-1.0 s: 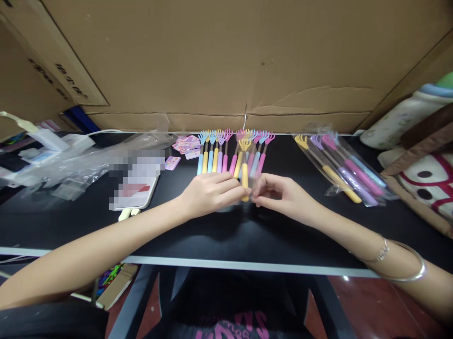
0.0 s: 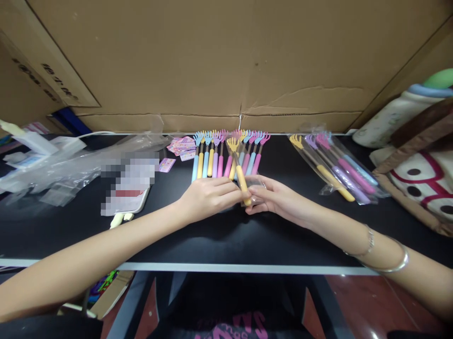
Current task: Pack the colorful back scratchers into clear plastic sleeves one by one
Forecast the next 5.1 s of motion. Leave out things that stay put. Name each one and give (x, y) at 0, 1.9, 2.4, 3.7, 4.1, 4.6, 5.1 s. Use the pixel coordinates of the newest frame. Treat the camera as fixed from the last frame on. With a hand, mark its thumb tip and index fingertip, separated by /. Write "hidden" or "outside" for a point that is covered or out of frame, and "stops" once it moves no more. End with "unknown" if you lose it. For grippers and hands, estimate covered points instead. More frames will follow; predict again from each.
yellow back scratcher in clear sleeve: (239, 171) (339, 166) (335, 168) (332, 165) stops
left hand: (240, 198)/(245, 195) (233, 205)/(242, 208) stops
right hand: (247, 189)/(240, 181) (360, 178)/(348, 171) (357, 177)/(350, 166) (251, 204)/(254, 208) stops

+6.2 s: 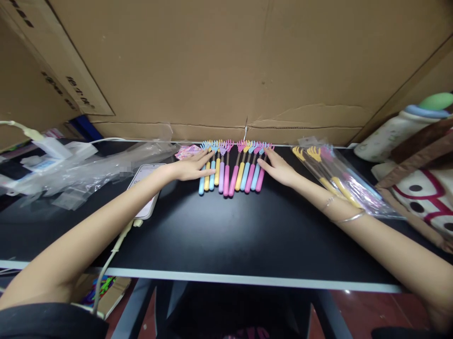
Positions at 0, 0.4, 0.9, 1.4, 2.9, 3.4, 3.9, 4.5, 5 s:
clear plastic sleeve: hidden hidden hidden hidden hidden (136, 152) (173, 137) (228, 176) (243, 158)
left hand: (217, 172)/(213, 154) (219, 174)/(215, 154) (218, 171)/(214, 152) (203, 184)/(205, 164) unknown
right hand: (255, 160)/(258, 148) (247, 165)/(250, 151) (250, 159)/(249, 145) (271, 186)/(268, 165) (275, 192)/(269, 176) (275, 193)/(268, 176) (275, 194)/(270, 176) (258, 190)/(244, 170) (310, 153)/(294, 152)

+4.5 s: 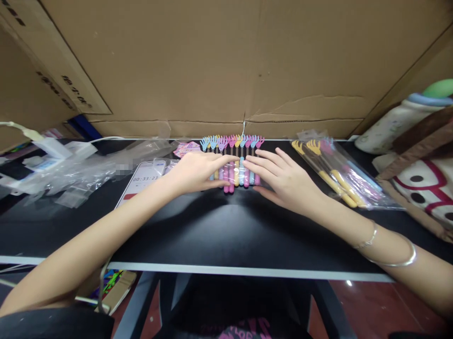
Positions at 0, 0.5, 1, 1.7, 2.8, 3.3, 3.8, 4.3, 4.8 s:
clear plastic sleeve: (226, 171) (241, 153) (238, 144) (233, 145) (234, 152) (265, 174) (269, 188) (253, 174) (248, 181)
left hand: (227, 181)/(234, 160) (202, 161)/(210, 160) (187, 127)/(194, 138) (179, 125)/(187, 134) (200, 134)/(216, 129) (231, 193)/(242, 164) (218, 177)/(231, 168) (218, 184)/(227, 179) (219, 193)/(227, 182)
right hand: (256, 184)/(242, 165) (308, 145)/(292, 145) (294, 154)/(290, 151) (288, 159)/(285, 159) (261, 174)/(256, 138) (255, 158)/(251, 156) (245, 184)/(255, 183) (261, 172)/(260, 168) (276, 165)/(268, 164)

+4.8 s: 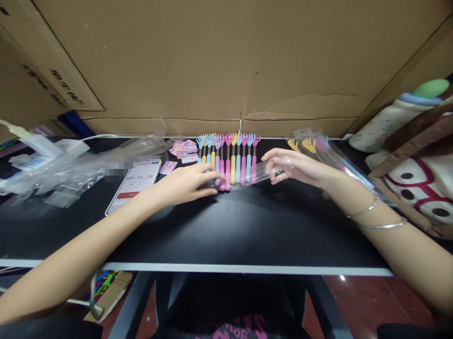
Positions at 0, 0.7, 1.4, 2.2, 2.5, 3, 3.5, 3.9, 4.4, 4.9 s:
left hand: (215, 191)/(223, 180) (213, 191)/(223, 178) (214, 190)/(220, 174) (214, 186)/(217, 171) (214, 183)/(218, 168) (216, 190)/(220, 171) (217, 186)/(218, 170) (217, 184)/(219, 173) (216, 182)/(220, 172) (214, 178)/(219, 169)
right hand: (272, 162)/(264, 162) (255, 180)/(260, 176) (257, 175)/(264, 172) (260, 172)/(267, 169) (262, 172)/(269, 169) (261, 173)/(268, 167) (261, 176)/(267, 169) (261, 175)/(266, 167) (262, 175)/(264, 166) (270, 175)/(266, 167)

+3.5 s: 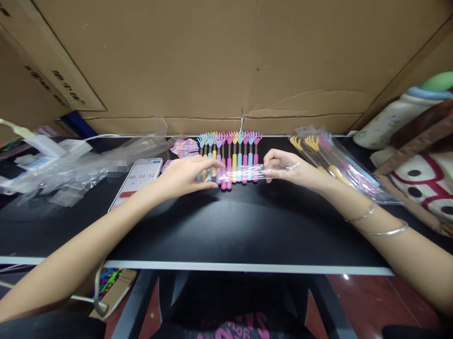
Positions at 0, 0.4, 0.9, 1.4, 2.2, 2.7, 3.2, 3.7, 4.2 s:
pink back scratcher: (256, 156) (256, 156) (256, 156) (256, 156) (269, 156) (274, 153) (282, 146) (292, 134) (308, 115)
right hand: (263, 174)/(269, 167) (263, 173)/(267, 165) (263, 173)/(265, 164) (272, 174)/(267, 165) (274, 166)/(275, 166) (282, 162)/(279, 155) (292, 155)/(284, 145) unknown

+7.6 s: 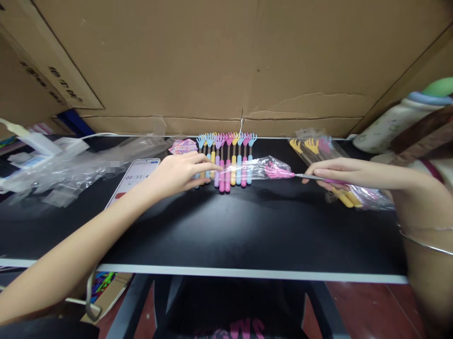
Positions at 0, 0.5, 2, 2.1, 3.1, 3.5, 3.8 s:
clear plastic sleeve: (239, 169) (239, 171) (240, 175) (240, 177) (239, 175) (230, 180) (221, 180)
pink back scratcher: (304, 176) (300, 175) (294, 180) (292, 181) (274, 179) (266, 183) (256, 184)
left hand: (211, 178)/(217, 169) (209, 178)/(216, 170) (211, 178)/(218, 172) (212, 179)/(219, 172) (214, 181)/(224, 167) (217, 184)/(228, 172) (220, 189)/(228, 174)
right hand: (314, 175)/(325, 185) (308, 173)/(315, 183) (299, 180)/(311, 189) (295, 180)/(305, 190) (279, 187)/(278, 180) (277, 189)/(273, 184) (269, 193)/(269, 185)

